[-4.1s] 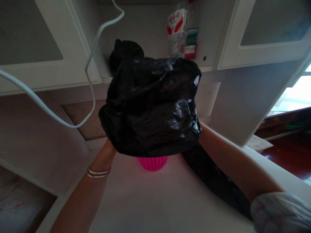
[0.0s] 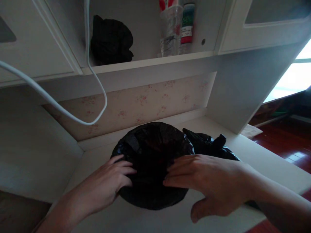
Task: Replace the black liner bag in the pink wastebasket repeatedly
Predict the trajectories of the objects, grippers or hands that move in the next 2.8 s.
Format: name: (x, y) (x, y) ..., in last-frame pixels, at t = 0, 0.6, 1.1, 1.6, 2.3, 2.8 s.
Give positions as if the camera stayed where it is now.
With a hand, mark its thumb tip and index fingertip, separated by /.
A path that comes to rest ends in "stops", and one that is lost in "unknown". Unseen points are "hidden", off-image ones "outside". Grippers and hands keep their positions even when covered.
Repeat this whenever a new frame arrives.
empty black liner bag: (153, 164) (144, 167) (140, 171) (145, 177) (148, 172) (145, 171)
pink plastic wastebasket: (153, 170) (146, 172) (142, 175) (145, 179) (148, 176) (147, 175)
left hand: (116, 180)/(133, 188) (140, 202)/(156, 201) outside/(152, 192) (105, 200)/(127, 195) (106, 197)/(124, 184) (136, 205)/(145, 208)
right hand: (191, 221)/(161, 187) (179, 211)/(171, 192) (175, 216)/(150, 188) (187, 222)/(161, 203) (188, 198)/(163, 182) (181, 187)/(180, 186)

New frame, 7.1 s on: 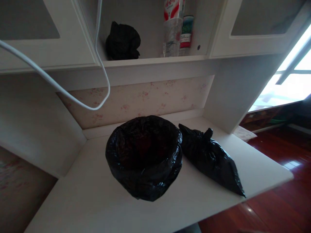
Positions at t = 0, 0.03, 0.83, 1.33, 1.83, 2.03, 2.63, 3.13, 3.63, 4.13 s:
empty black liner bag: (144, 157) (144, 157) (144, 157) (144, 157) (146, 161) (146, 163) (147, 163) (147, 160) (146, 154) (146, 153)

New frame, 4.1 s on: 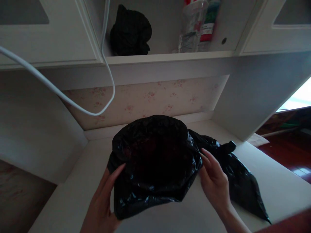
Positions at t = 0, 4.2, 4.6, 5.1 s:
empty black liner bag: (155, 165) (86, 189) stops
black bag filled with trash: (236, 175) (222, 82) (166, 131) (160, 143)
left hand: (126, 194)/(124, 165) (147, 178)/(152, 165) (143, 170)/(150, 162) (151, 149)/(158, 144)
right hand: (197, 160)/(199, 148) (231, 64)/(246, 43) (173, 111)/(175, 109) (157, 149)/(157, 139)

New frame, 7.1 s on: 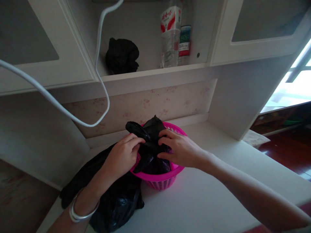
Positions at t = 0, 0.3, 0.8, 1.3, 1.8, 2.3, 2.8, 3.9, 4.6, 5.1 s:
black bag filled with trash: (153, 149) (152, 149) (155, 148) (154, 151) (153, 156) (147, 153) (152, 153) (150, 155) (160, 174) (164, 157)
left hand: (138, 144)/(145, 144) (144, 146)/(145, 143) (135, 144)/(137, 145) (146, 151)/(149, 149) (138, 156)/(144, 156) (141, 152)/(146, 149) (128, 148)/(126, 137) (111, 183)/(109, 183) outside/(150, 212) (145, 183)/(138, 159)
right hand: (159, 155)/(158, 145) (157, 146)/(157, 148) (178, 139)/(175, 141) (162, 155)/(162, 158) (152, 142)/(154, 139) (154, 160)/(156, 159) (172, 156)/(168, 134) (249, 142)/(254, 121) (192, 185)/(193, 189) (188, 141)/(190, 133)

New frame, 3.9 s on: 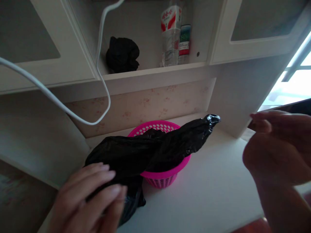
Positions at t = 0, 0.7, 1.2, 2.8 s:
black bag filled with trash: (153, 152) (162, 171) (166, 154) (159, 152)
left hand: (115, 179)/(114, 178) outside/(153, 208) (148, 179)/(140, 156) (140, 123)/(141, 121)
right hand: (249, 137)/(255, 117) (193, 181)/(195, 185) (190, 138)/(191, 131) (170, 119)/(166, 115)

